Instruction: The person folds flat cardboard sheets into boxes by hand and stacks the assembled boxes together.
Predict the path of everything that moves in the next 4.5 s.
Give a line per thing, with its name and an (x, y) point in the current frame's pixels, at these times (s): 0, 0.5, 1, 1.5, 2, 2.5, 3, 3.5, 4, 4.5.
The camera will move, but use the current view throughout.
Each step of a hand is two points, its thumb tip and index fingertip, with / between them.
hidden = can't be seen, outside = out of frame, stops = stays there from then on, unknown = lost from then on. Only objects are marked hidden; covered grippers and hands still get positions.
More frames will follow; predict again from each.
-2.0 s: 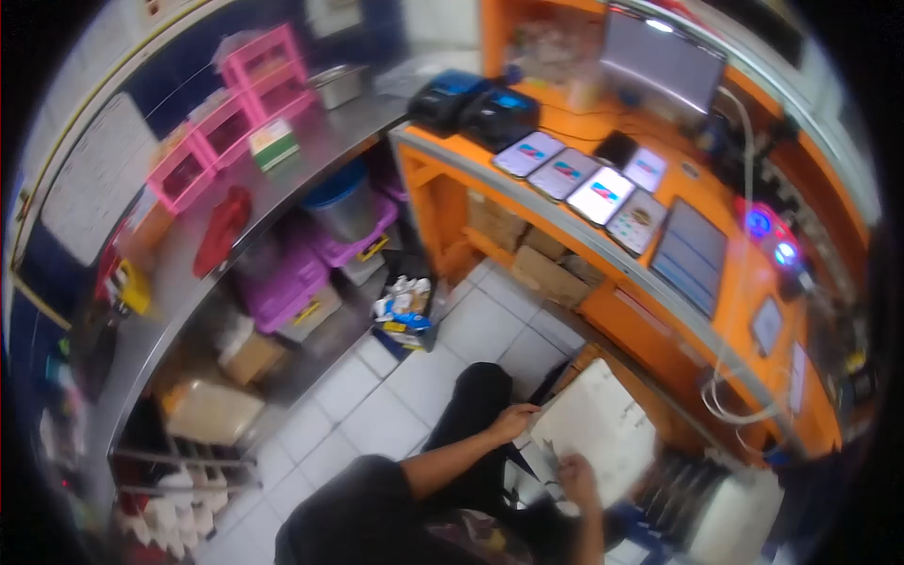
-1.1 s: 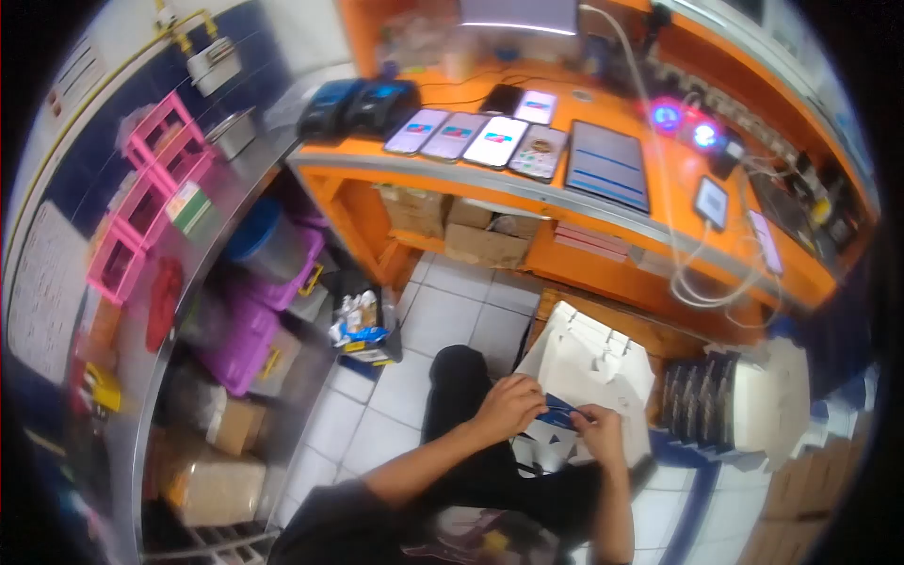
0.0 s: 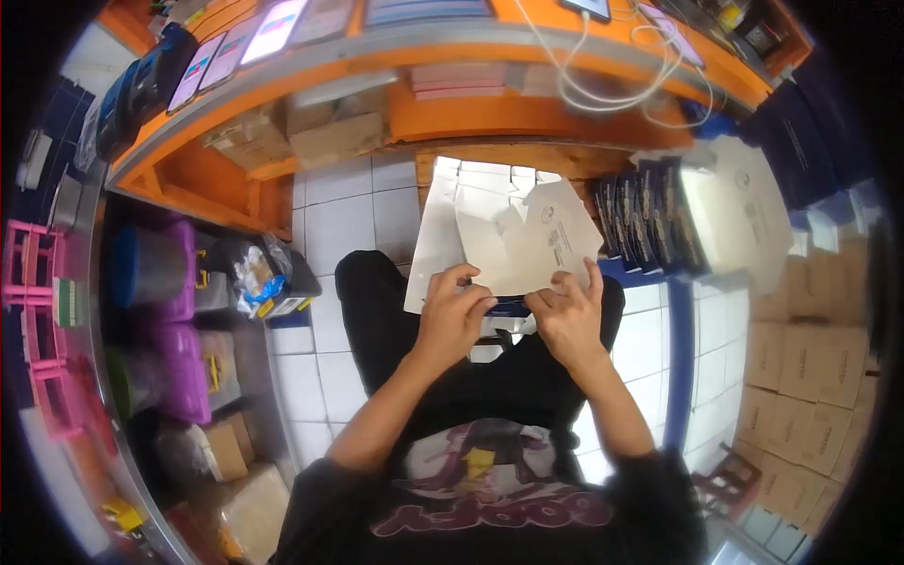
blue and orange cardboard food box, white inside: (520, 254) (503, 245) (513, 341) (495, 314) (541, 295) (525, 285) (583, 308) (538, 302) (484, 264) (437, 234)
blue and orange cardboard food box, white inside: (732, 212) (732, 212) (732, 212) (732, 212) (732, 212) (732, 212) (732, 212) (732, 212) (729, 213) (560, 252)
left hand: (490, 303)/(487, 297) (498, 323)/(496, 311) (443, 300)/(461, 279) (470, 305)/(471, 295) (473, 339)/(487, 315) (493, 320)/(499, 280) (505, 342)/(499, 307) (494, 326)/(498, 308) (440, 261)/(433, 260) (456, 262)/(445, 239)
right hand: (536, 302)/(539, 297) (529, 299)/(545, 272) (569, 332)/(544, 304) (510, 318)/(516, 310) (545, 279)/(530, 267) (527, 300)/(510, 301) (501, 326)/(500, 308) (492, 343)/(497, 315) (692, 252)/(707, 236) (613, 300)/(599, 288)

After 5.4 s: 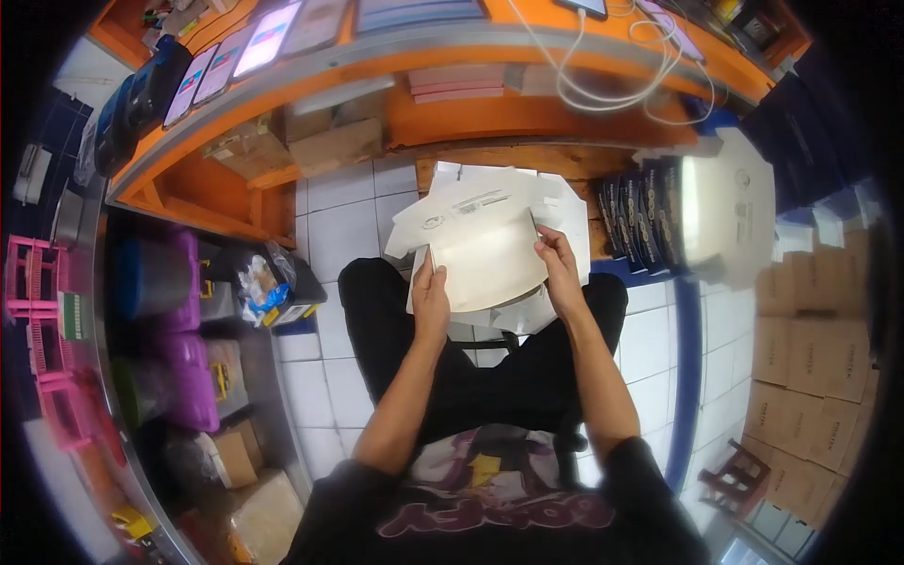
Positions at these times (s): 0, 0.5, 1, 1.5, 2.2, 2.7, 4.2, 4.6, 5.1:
blue and orange cardboard food box, white inside: hidden hidden hidden hidden (490, 290) (486, 285) (510, 302) (506, 277) hidden
blue and orange cardboard food box, white inside: (484, 254) (486, 266) (488, 275) (484, 268) (490, 251) (484, 245) (503, 259) (502, 244) (496, 268)
flat white die-cut cardboard sheet: (554, 198) (554, 198) (554, 198) (554, 198) (554, 198) (554, 198) (554, 198) (554, 198) (455, 179)
left hand: (442, 269)/(434, 248) (435, 263)/(434, 250) (433, 261)/(441, 254) (427, 256)/(429, 261) (439, 270)/(438, 261) (439, 262)/(449, 268) (429, 245)/(444, 275) (464, 261)/(456, 272) (447, 264)/(433, 250)
right hand: (538, 241)/(533, 232) (534, 246)/(526, 237) (529, 242)/(520, 241) (528, 238)/(524, 244) (532, 271)/(525, 268) (515, 272)/(532, 253) (546, 281)/(536, 268) (537, 268)/(530, 267) (583, 286)/(594, 252)

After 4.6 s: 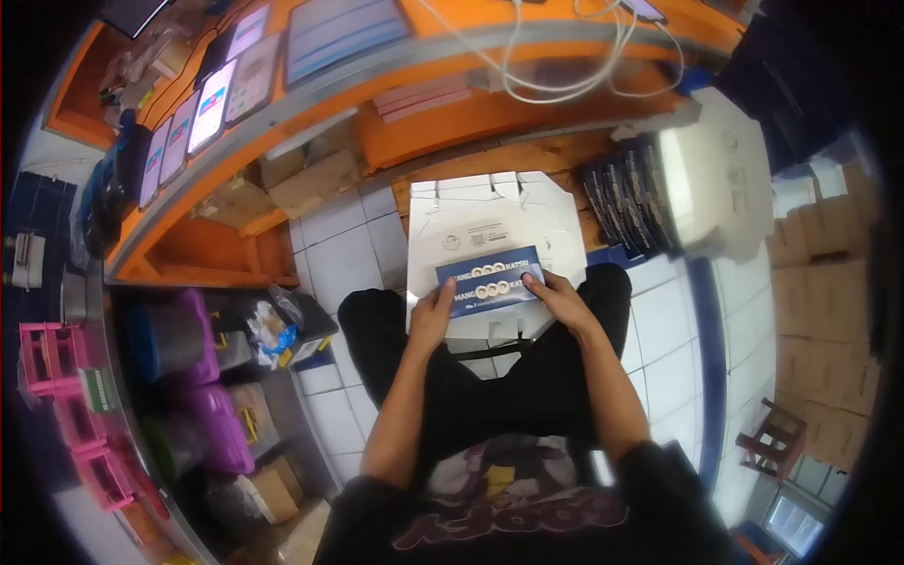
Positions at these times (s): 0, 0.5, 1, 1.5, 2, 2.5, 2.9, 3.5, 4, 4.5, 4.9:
blue and orange cardboard food box, white inside: (486, 258) (482, 285) (507, 281) hidden hidden hidden hidden hidden hidden hidden hidden
blue and orange cardboard food box, white inside: (715, 177) (715, 177) (716, 167) (540, 293) (510, 293) (509, 296) (521, 302) (523, 299) (505, 260) (490, 258) (491, 253)
flat white die-cut cardboard sheet: (490, 202) (422, 204) (408, 218) (382, 209) stops
left hand: (451, 282)/(448, 292) (435, 288)/(421, 275) (385, 270)/(378, 279) (376, 272)/(369, 268) (465, 301)/(455, 293) (461, 302)/(469, 294) (464, 304)/(467, 297) (468, 303)/(468, 306) (437, 271)/(454, 260) (433, 241)/(434, 260) (434, 249)/(435, 269)
right hand: (525, 277)/(521, 275) (573, 289)/(580, 252) (669, 208)/(669, 199) (575, 335)/(561, 319) (596, 307)/(595, 261) (559, 262)/(551, 268) (564, 261)/(555, 261) (560, 258)/(559, 263) (566, 240)/(554, 243) (534, 284)/(535, 241) (658, 233)/(676, 211)

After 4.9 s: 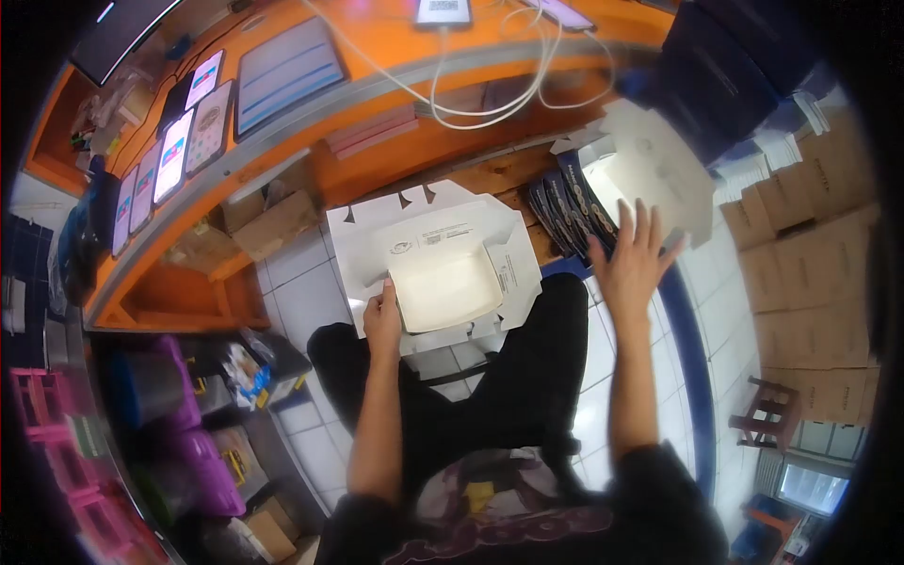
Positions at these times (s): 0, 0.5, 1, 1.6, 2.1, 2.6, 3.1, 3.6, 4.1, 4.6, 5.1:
blue and orange cardboard food box, white inside: (643, 181) (587, 215) (430, 272) (434, 275) (437, 282) (439, 285) (434, 283) (438, 286) (436, 282) (436, 284) hidden
blue and orange cardboard food box, white inside: hidden hidden (630, 180) (630, 180) (630, 180) (630, 180) (630, 180) (630, 180) (630, 180) (640, 169) (434, 278)
left hand: (388, 280)/(392, 299) (432, 304)/(406, 279) (384, 288)/(373, 272) (375, 287)/(384, 271) (379, 280)/(384, 271) (381, 283)/(389, 282) (376, 290)/(383, 281) (378, 291)/(387, 284) (378, 286)/(386, 290) (364, 307)/(376, 308) (383, 292)/(364, 271)
right hand: (600, 238)/(616, 214) (600, 292)/(588, 277) (535, 254)/(519, 221) (485, 250)/(478, 250) (485, 246)/(481, 241) (478, 244)/(475, 248) (476, 250)/(471, 240) (478, 248)/(473, 245) (478, 238)/(484, 239) (591, 220)/(593, 203) (492, 313)/(488, 285)

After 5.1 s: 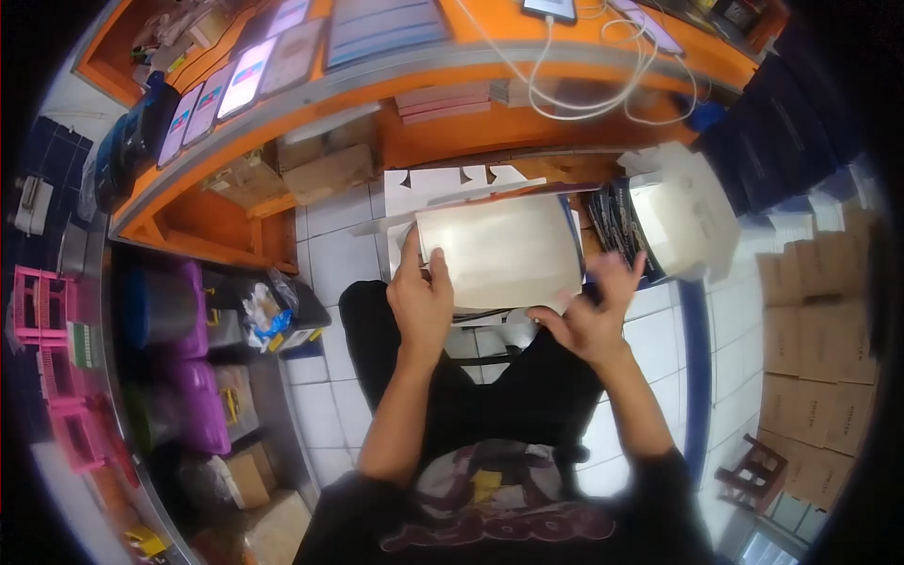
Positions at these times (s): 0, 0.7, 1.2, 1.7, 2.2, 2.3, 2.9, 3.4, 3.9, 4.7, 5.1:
blue and orange cardboard food box, white inside: (681, 216) (681, 216) (681, 216) (681, 216) (696, 211) (687, 206) (473, 235) (479, 245) (480, 249) (483, 255) (488, 261)
left hand: (443, 253)/(427, 229) (423, 262)/(433, 248) (426, 253)/(433, 249) (425, 248)/(433, 258) (419, 263)/(420, 267) (423, 265)/(419, 264) (429, 271)/(414, 253) (420, 264)/(426, 248) (426, 265)/(426, 250) (419, 259)/(428, 252) (423, 261)/(432, 255)
right hand: (549, 297)/(554, 267) (532, 229)/(527, 233) (531, 218)/(526, 229) (549, 212)/(554, 218) (655, 265)/(655, 258) (653, 275)/(649, 263) (564, 243)/(565, 200) (539, 211)/(527, 216) (533, 220)/(531, 209) (529, 207)/(523, 215) (533, 221)/(528, 224)

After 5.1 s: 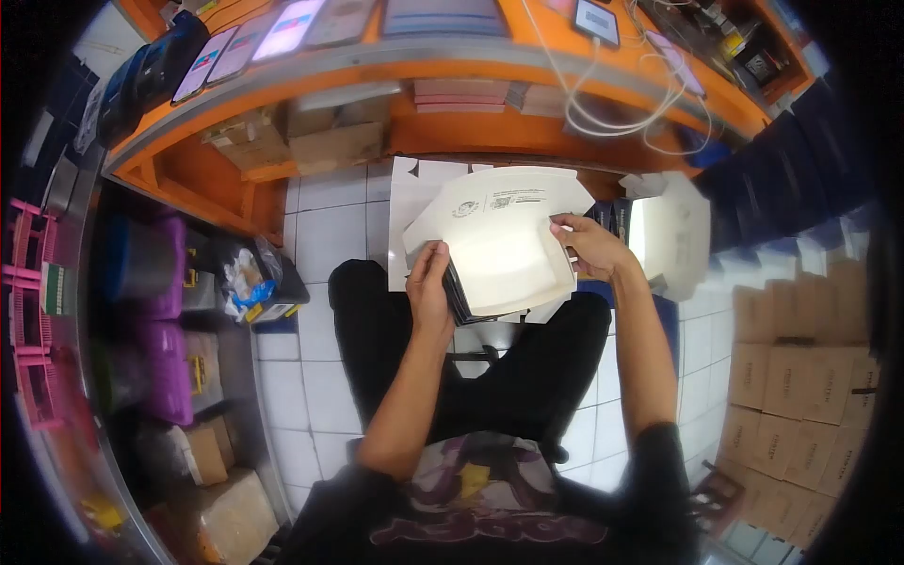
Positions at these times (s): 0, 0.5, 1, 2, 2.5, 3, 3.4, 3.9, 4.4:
blue and orange cardboard food box, white inside: (668, 237) (668, 237) (669, 235) (500, 225) (504, 235) (495, 236) (499, 242) (499, 250) (496, 254)
left hand: (441, 245)/(448, 241) (433, 240)/(430, 252) (439, 248)/(438, 258) (454, 259)/(438, 245) (452, 265)/(438, 258) (431, 254)/(439, 244) (438, 257)/(435, 243) (433, 244)/(436, 248) (418, 255)/(425, 262)
right hand: (549, 224)/(542, 226) (539, 217)/(531, 222) (625, 240)/(638, 234) (564, 243)/(586, 212) (562, 207)/(553, 197) (556, 211)/(542, 220) (556, 220)/(542, 217) (540, 215)/(538, 229) (545, 209)/(532, 214)

